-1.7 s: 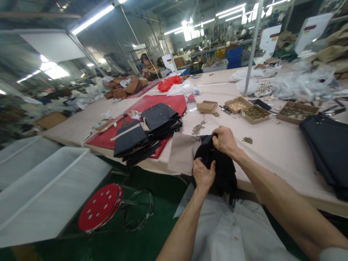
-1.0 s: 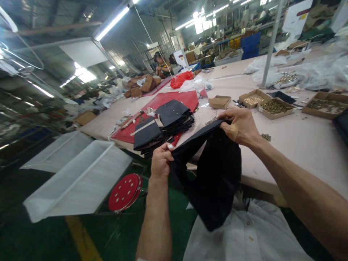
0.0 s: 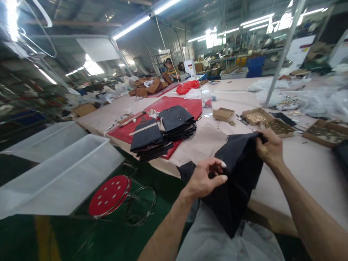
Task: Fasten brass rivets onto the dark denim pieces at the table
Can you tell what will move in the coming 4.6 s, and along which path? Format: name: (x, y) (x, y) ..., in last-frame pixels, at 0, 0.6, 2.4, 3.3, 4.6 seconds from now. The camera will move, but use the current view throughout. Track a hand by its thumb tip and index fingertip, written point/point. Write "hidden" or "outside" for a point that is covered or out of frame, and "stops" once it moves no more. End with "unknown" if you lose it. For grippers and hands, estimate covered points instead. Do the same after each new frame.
dark denim piece with beige pocket: (231, 174) (222, 172) (187, 184) (238, 163) (213, 165)
left hand: (222, 177)/(221, 167) (240, 175)/(228, 162) (150, 131)/(163, 133) (222, 147)/(215, 150) (176, 178)/(169, 179)
right hand: (258, 139)/(255, 134) (237, 140)/(234, 142) (207, 140)/(204, 136) (235, 176)/(233, 176) (234, 138)/(225, 133)

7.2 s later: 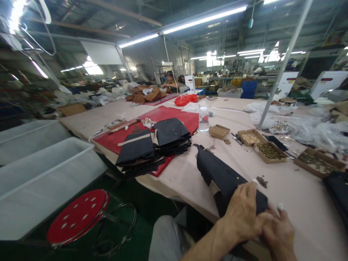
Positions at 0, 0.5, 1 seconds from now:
dark denim piece with beige pocket: (226, 181) (216, 196) (209, 213)
left hand: (273, 218)/(262, 187) (218, 224)/(216, 197) (181, 253)/(177, 254)
right hand: (259, 212)/(254, 207) (232, 220)/(224, 202) (233, 212)/(233, 198)

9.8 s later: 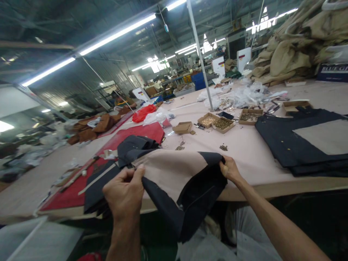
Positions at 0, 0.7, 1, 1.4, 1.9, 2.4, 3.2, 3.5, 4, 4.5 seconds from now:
dark denim piece with beige pocket: (181, 187) (190, 184) (183, 190) (183, 192) (169, 198) (188, 188) (188, 185) (187, 187) (186, 188) (188, 190)
left hand: (144, 168)/(141, 174) (172, 174)/(166, 177) (204, 176)/(190, 166) (196, 183)/(197, 178) (173, 193)/(178, 183) (193, 166)/(195, 166) (193, 169)/(193, 160) (203, 183)/(204, 176) (198, 188)/(204, 185) (205, 184)/(205, 183)
right hand: (220, 162)/(218, 164) (218, 162)/(220, 160) (215, 164)/(218, 161) (212, 164)/(212, 157) (205, 183)/(202, 182) (219, 176)/(218, 168) (215, 180)/(211, 178) (214, 180)/(211, 180) (214, 180)/(213, 179) (216, 181)/(214, 180)

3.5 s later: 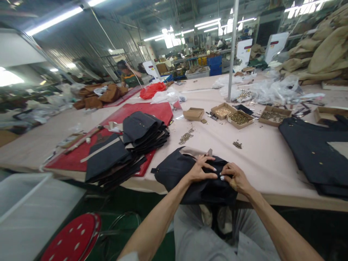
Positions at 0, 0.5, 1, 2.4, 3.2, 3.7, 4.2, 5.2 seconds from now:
small brass rivet: hidden hidden hidden hidden hidden hidden (239, 146) (217, 177)
left hand: (215, 178)/(216, 171) (208, 182)/(215, 180) (215, 179)/(215, 178) (218, 176)/(214, 176) (219, 176)/(218, 172) (211, 177)/(218, 175) (210, 178)/(217, 176) (212, 182)/(216, 179)
right hand: (225, 177)/(222, 176) (225, 177)/(225, 176) (227, 178)/(226, 177) (228, 175)/(224, 170) (226, 174)/(225, 170) (235, 155)/(233, 154) (242, 148)/(241, 149) (224, 177)/(221, 178)

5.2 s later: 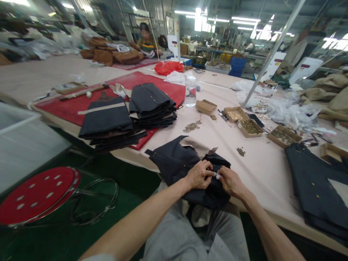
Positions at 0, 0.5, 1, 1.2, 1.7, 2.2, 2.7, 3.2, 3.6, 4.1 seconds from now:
dark denim piece with beige pocket: (189, 171) (189, 171) (189, 173) (189, 170) (177, 159) (182, 165) (181, 167) (187, 172) (190, 173) (192, 174)
small brass rivet cap: hidden hidden hidden hidden hidden hidden (193, 127) (215, 160) (213, 170) (215, 169)
left hand: (210, 178)/(215, 177) (210, 177)/(213, 175) (208, 175)/(211, 173) (206, 175)/(210, 173) (204, 177)/(204, 174) (203, 181)/(205, 176) (203, 182)/(205, 177) (207, 177)/(211, 174) (212, 174)/(213, 172) (215, 172)/(214, 172)
right hand: (222, 177)/(219, 177) (221, 174)/(219, 174) (218, 175)/(219, 170) (218, 173)/(217, 169) (214, 168)/(214, 165) (196, 130)/(194, 128) (194, 130)/(193, 129) (217, 162)/(216, 160) (216, 172)/(213, 171) (218, 171)/(215, 170)

